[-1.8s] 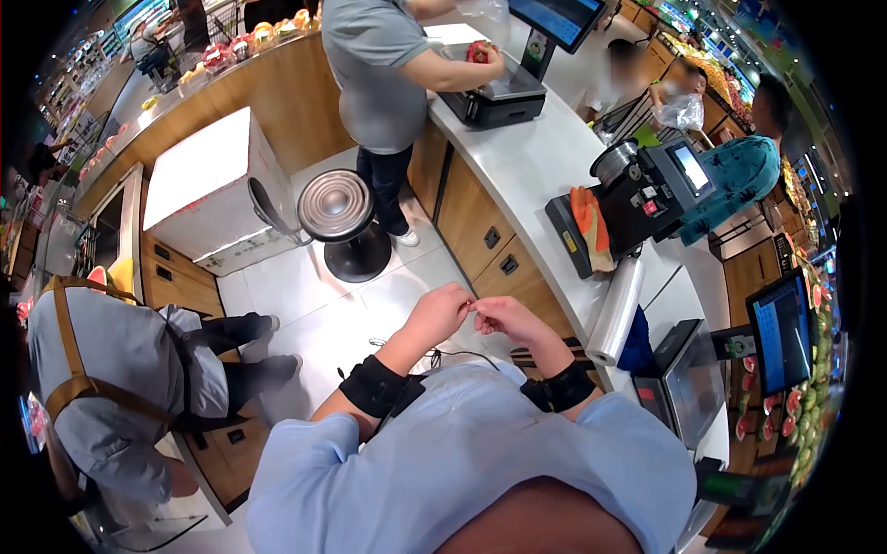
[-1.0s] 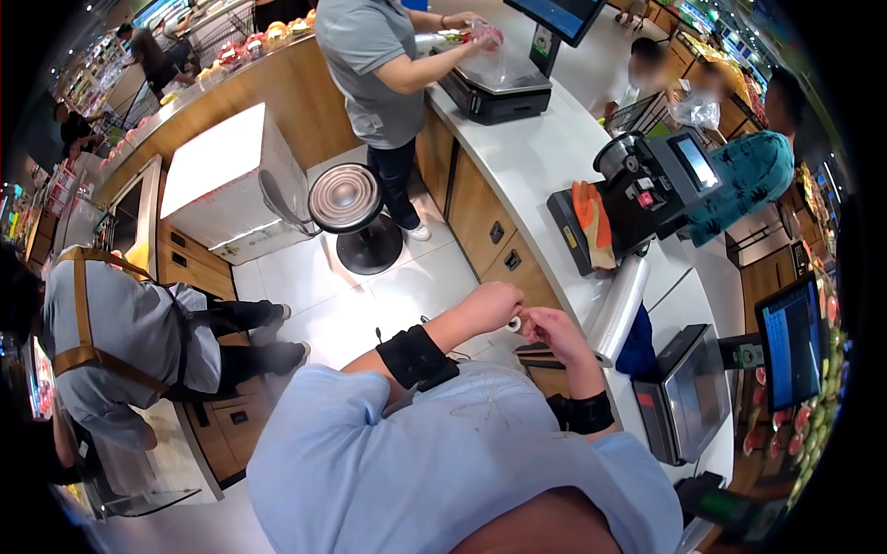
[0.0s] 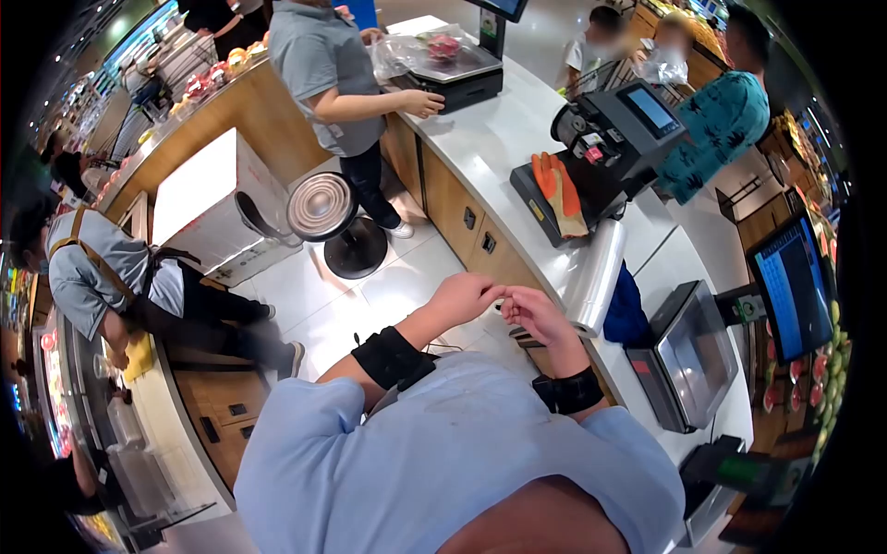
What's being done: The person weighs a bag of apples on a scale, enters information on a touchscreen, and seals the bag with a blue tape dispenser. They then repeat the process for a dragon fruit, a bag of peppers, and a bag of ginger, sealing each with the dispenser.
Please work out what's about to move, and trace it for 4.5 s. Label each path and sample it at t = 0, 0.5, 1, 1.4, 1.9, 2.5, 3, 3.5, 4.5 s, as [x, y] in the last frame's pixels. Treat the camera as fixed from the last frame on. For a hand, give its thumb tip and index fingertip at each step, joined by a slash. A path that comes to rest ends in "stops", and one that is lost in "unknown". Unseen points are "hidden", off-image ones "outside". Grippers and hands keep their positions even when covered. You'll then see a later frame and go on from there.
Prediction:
left hand: [500, 286]/[487, 292] [506, 287]/[499, 291] [506, 284]/[500, 287] [502, 284]/[495, 288] [511, 287]/[501, 291] [519, 294]/[507, 296] [518, 291]/[513, 298] [523, 301]/[516, 305] [547, 303]/[540, 307]
right hand: [516, 290]/[499, 289] [526, 292]/[508, 291] [528, 290]/[511, 287] [525, 289]/[508, 287] [529, 289]/[512, 289] [535, 294]/[519, 294] [537, 300]/[522, 298] [545, 297]/[529, 298] [562, 304]/[549, 305]

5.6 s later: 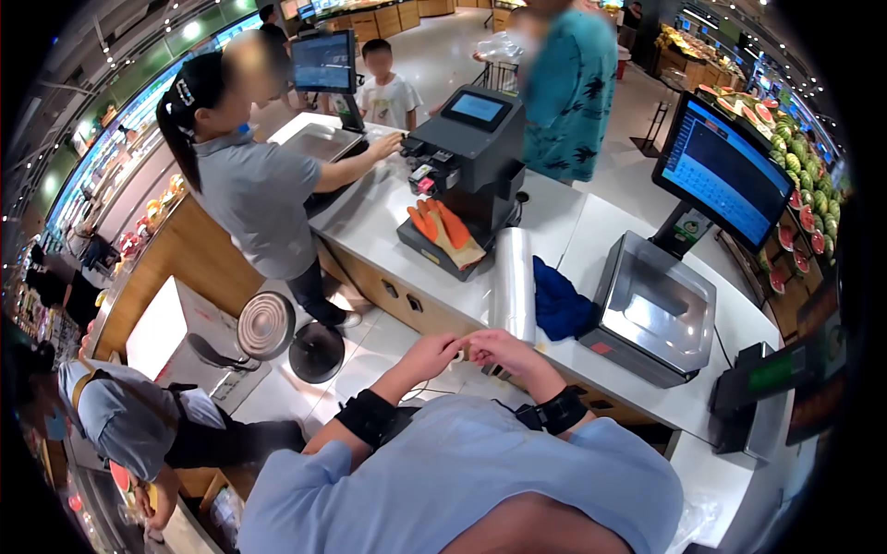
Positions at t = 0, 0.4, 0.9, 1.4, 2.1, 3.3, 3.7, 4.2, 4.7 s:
left hand: [461, 339]/[459, 344] [449, 341]/[449, 345] [414, 344]/[408, 345] [377, 358]/[375, 355] [345, 473]/[357, 475] [218, 467]/[217, 458] [196, 417]/[192, 411] [180, 376]/[176, 370] [194, 329]/[194, 324]
right hand: [472, 337]/[463, 342] [461, 338]/[455, 347] [426, 335]/[421, 347] [391, 356]/[383, 366] [394, 478]/[359, 469] [273, 473]/[259, 456] [231, 411]/[233, 413] [215, 365]/[214, 378] [231, 323]/[228, 333]

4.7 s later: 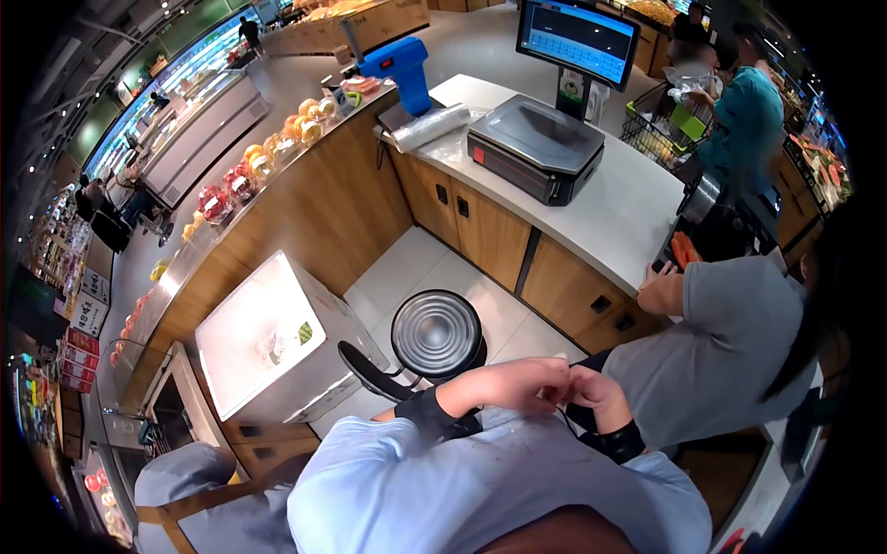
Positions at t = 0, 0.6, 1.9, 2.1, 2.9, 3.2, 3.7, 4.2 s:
clear bag of red chili peppers: hidden hidden [530, 12] [530, 12] [501, 51] [480, 53] [552, 119] [536, 108]
left hand: [553, 406]/[554, 398] [590, 316]/[581, 311] [471, 93]/[472, 96] [471, 67]/[468, 71] [508, 39]/[504, 41] [483, 39]/[494, 49] [543, 126]/[553, 108] [532, 54]/[529, 45]
right hand: [574, 380]/[554, 391] [579, 337]/[570, 344] [484, 141]/[480, 146] [467, 130]/[463, 135] [497, 135]/[494, 139] [509, 140]/[504, 143] [519, 146]/[515, 148] [586, 215]/[582, 227]

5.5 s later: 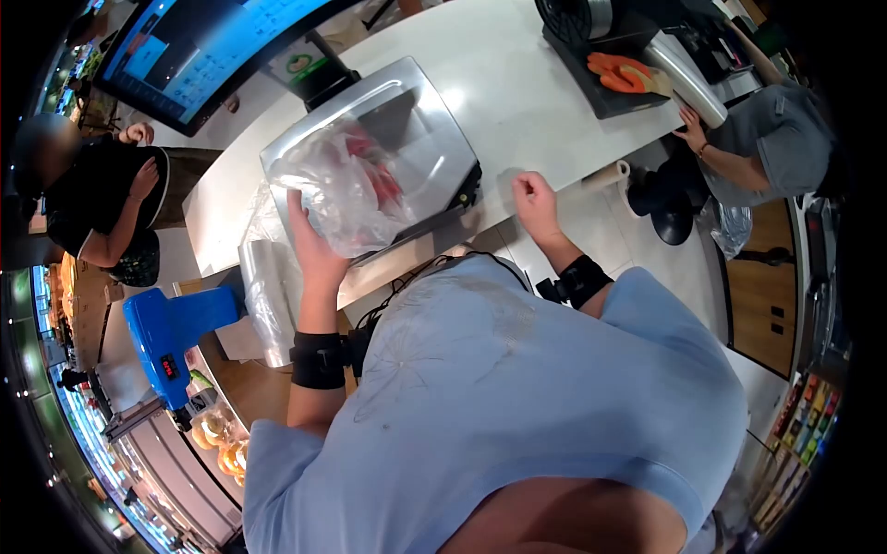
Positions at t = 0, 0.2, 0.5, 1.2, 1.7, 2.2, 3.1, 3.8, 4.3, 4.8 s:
clear bag of red chili peppers: [353, 183] [354, 184] [360, 178] [313, 159] [319, 160] [312, 185] [248, 286] [233, 444] [192, 459] [181, 450]
white price label sticker: hidden hidden hidden [496, 202] [511, 162] [364, 100] [363, 266] hidden hidden hidden
left hand: [363, 217]/[300, 177] [391, 202]/[347, 159] [386, 167]/[355, 142] [246, 145]/[269, 162] [234, 148]/[262, 148] [201, 160]/[237, 167] [190, 175]/[223, 154] [238, 415]/[219, 414] [180, 429]/[181, 435] [168, 422]/[172, 428]
right hand: [515, 179]/[517, 180] [497, 192]/[501, 180] [484, 198]/[491, 184] [480, 194]/[482, 192] [530, 151]/[529, 147] [354, 128]/[375, 80] [355, 41]/[271, 115] [231, 417]/[236, 408] [194, 423]/[204, 421] [189, 410]/[194, 408]

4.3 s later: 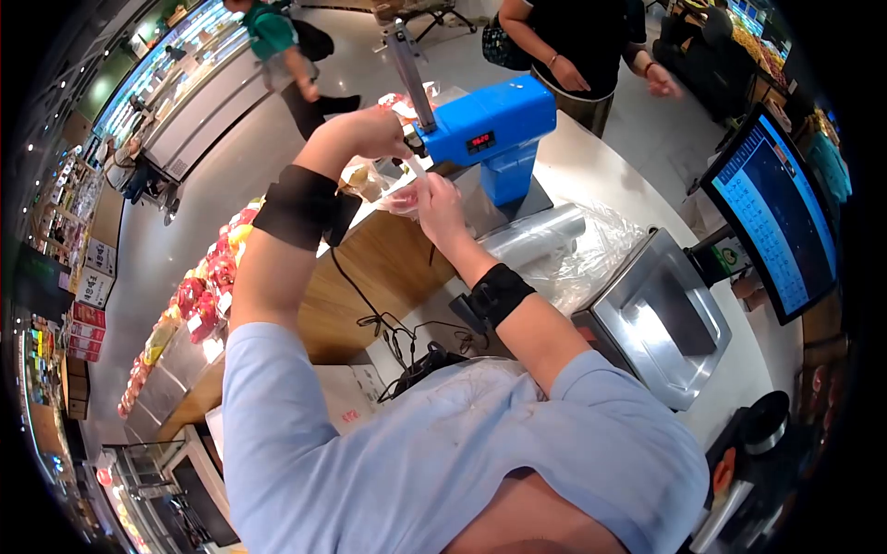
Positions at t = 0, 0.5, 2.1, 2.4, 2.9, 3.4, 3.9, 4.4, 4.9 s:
clear bag of red chili peppers: [405, 191] [384, 159] [458, 204] [544, 203] [615, 169] [640, 104] [746, 108] stops
left hand: [406, 155]/[386, 152] [398, 130]/[384, 134] [184, 152]/[171, 127] unknown
right hand: [417, 177]/[417, 190] [407, 159]/[407, 164] [485, 197]/[473, 197] [549, 183]/[541, 180] [626, 146]/[612, 151] [651, 123]/[663, 118] [619, 352]/[616, 345] [646, 369]/[634, 369] [590, 345]/[581, 341]

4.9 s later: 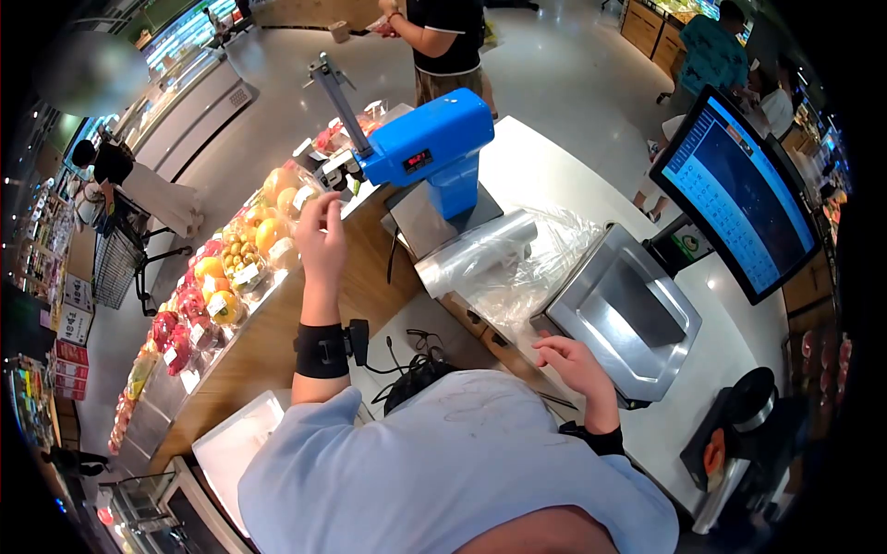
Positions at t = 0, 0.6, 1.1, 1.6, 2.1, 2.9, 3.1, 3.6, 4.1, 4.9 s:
left hand: [337, 200]/[340, 192] [333, 104]/[311, 94] [355, 78]/[351, 71] [356, 74]/[354, 74] [354, 75]/[355, 72] [335, 147]/[338, 149] [338, 154]/[343, 166] [339, 157]/[342, 169] [330, 159]/[338, 174] [332, 173]/[337, 190]
right hand: [544, 348]/[536, 345] [531, 349]/[525, 345] [538, 345]/[530, 341] [530, 338]/[523, 334] [525, 337]/[517, 333] [520, 336]/[515, 333] [513, 334]/[508, 331] [506, 329]/[501, 328] [510, 330]/[504, 329] [533, 344]/[525, 342]

